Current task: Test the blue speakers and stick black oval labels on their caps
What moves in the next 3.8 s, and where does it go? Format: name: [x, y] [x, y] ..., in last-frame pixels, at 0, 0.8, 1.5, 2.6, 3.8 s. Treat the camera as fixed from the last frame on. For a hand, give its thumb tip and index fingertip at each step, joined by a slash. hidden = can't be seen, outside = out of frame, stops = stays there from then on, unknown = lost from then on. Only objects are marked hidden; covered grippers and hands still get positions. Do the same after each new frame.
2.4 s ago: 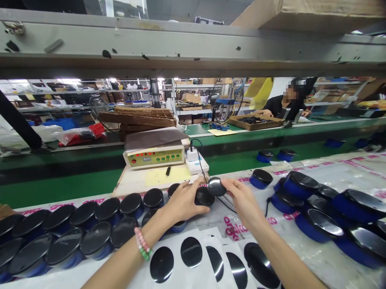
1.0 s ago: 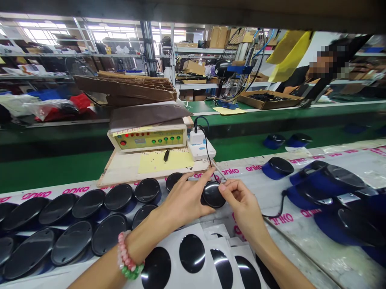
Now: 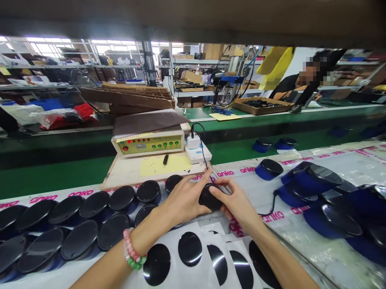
black oval label: [211, 197] [206, 190] stops
black oval label: hidden [190, 273] [189, 278] [186, 211] [176, 218]
left hand: [210, 211]/[212, 168] [175, 274]/[177, 264] outside/[171, 280] [181, 225]/[173, 193] [182, 226]/[173, 192]
right hand: [210, 186]/[218, 183] [209, 276]/[186, 282] [199, 287]/[180, 288] [194, 205]/[196, 212] [186, 206]/[190, 214]

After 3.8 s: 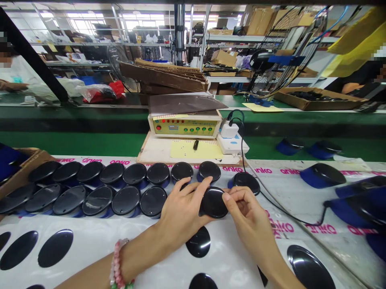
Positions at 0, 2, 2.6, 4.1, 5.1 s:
black oval label: [203, 283] [258, 229] [211, 170] [209, 173] [209, 169]
left hand: [216, 212]/[212, 177] [163, 259]/[167, 261] [204, 182]/[210, 170] [203, 180]/[209, 167] [200, 184]/[203, 173]
right hand: [227, 194]/[230, 204] [262, 208]/[270, 209] [218, 158]/[223, 163] [216, 163]/[223, 170] [214, 197]/[212, 202]

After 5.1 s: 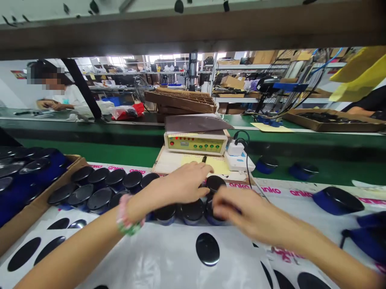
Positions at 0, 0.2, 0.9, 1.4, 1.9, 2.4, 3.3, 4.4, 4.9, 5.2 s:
black oval label: [207, 249] [205, 255] [231, 211] [198, 212] [197, 213] [196, 213] [192, 207] stops
black oval label: hidden hidden hidden hidden hidden hidden outside [164, 279] [191, 179] [190, 181]
left hand: [206, 194]/[210, 185] [184, 272]/[189, 260] [187, 252]/[183, 220] [195, 228]/[188, 200] [195, 223]/[188, 200] [195, 224]/[189, 201] [139, 219]/[153, 201] [122, 251]/[136, 226] [189, 194]/[192, 179] [187, 192]/[190, 178]
right hand: [219, 207]/[217, 212] [224, 267]/[204, 269] [233, 205]/[241, 213] [202, 198]/[206, 209] [202, 200]/[206, 210] [203, 202]/[206, 210] [188, 226]/[184, 198] [181, 270]/[188, 278] [198, 170]/[203, 178] [197, 173]/[201, 181]

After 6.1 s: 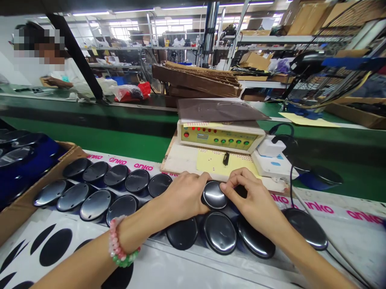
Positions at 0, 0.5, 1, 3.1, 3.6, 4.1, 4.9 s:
black oval label: [215, 195] [214, 195] [214, 186] stops
black oval label: hidden hidden hidden outside hidden hidden [186, 224]
left hand: [209, 202]/[210, 184] [212, 203]/[210, 184] [209, 202]/[231, 183] outside outside [168, 272]/[163, 225] [182, 241]/[178, 209]
right hand: [223, 182]/[230, 192] [224, 184]/[232, 193] [304, 158]/[307, 150] unknown

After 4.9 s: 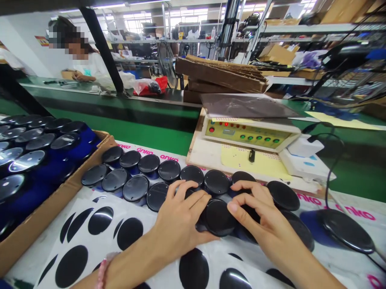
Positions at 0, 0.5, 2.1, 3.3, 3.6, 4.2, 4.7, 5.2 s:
black oval label: [235, 281] [235, 281] [235, 281] [313, 219] [219, 172] [218, 183] stops
left hand: [219, 231]/[213, 201] [219, 228]/[211, 201] [222, 235]/[209, 199] [218, 221]/[229, 213] [206, 192]/[210, 178] [210, 194]/[219, 173] stops
right hand: [231, 203]/[232, 212] [229, 203]/[230, 211] [260, 282]/[242, 268] [342, 209]/[329, 214] [231, 158]/[235, 170] [227, 170]/[231, 180] [227, 171]/[230, 180] [226, 173]/[231, 180]

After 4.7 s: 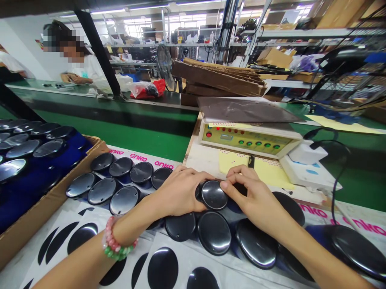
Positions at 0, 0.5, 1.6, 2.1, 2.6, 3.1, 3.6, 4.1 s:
black oval label: [203, 280] [203, 280] outside [229, 213] [188, 215] [187, 218] stops
left hand: [206, 205]/[216, 181] [205, 205]/[217, 181] outside [172, 261]/[166, 223] [184, 245]/[176, 207] [185, 242]/[177, 208] [186, 243]/[177, 209] [185, 235]/[183, 201]
right hand: [224, 181]/[227, 192] [223, 184]/[229, 192] outside [245, 225]/[254, 236] [189, 206]/[194, 218] [189, 207]/[193, 218] [190, 210]/[194, 218] [187, 241]/[191, 231]

